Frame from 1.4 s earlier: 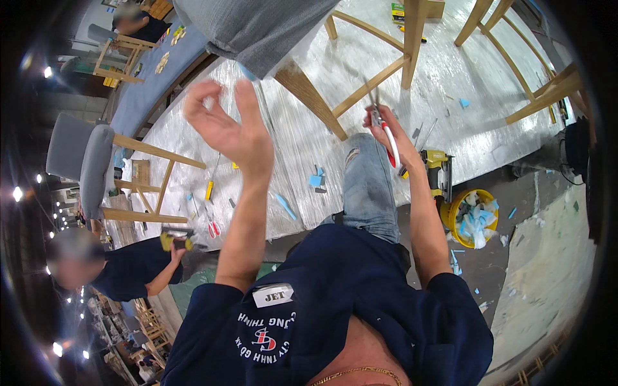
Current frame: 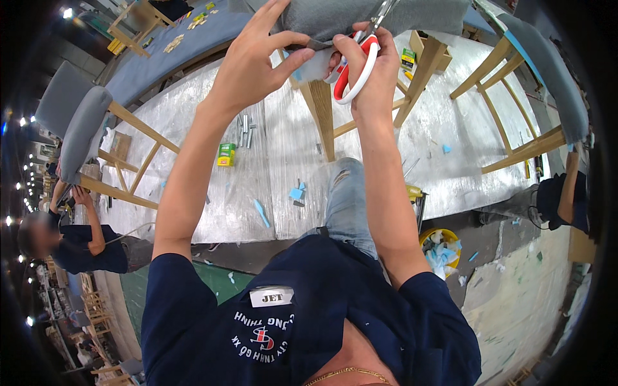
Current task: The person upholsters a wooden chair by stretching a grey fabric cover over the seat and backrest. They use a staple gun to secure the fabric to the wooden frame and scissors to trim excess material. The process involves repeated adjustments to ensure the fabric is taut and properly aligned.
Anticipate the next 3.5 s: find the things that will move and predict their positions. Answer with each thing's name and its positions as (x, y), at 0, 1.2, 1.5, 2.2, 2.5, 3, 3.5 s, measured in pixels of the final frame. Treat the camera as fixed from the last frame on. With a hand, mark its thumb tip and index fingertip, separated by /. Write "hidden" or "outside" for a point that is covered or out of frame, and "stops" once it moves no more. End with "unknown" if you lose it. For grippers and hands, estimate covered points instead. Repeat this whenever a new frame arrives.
red and white scissors: (362, 53) (371, 127) (379, 158) (380, 180) stops
grey fabric seat cover: (333, 17) (327, 37) (327, 37) (355, 2) outside outside outside
left hand: (305, 58)/(307, 38) (310, 76)/(314, 65) (307, 75)/(321, 59) (314, 52)/(305, 49) (316, 57)/(305, 54) (309, 38)/(296, 33) (283, 55)/(277, 41)
right hand: (339, 38)/(355, 31) (353, 128)/(358, 117) (373, 159)/(382, 156) (370, 71)/(380, 53) (368, 56)/(373, 50) (333, 47)/(335, 31) (314, 45)/(319, 31)

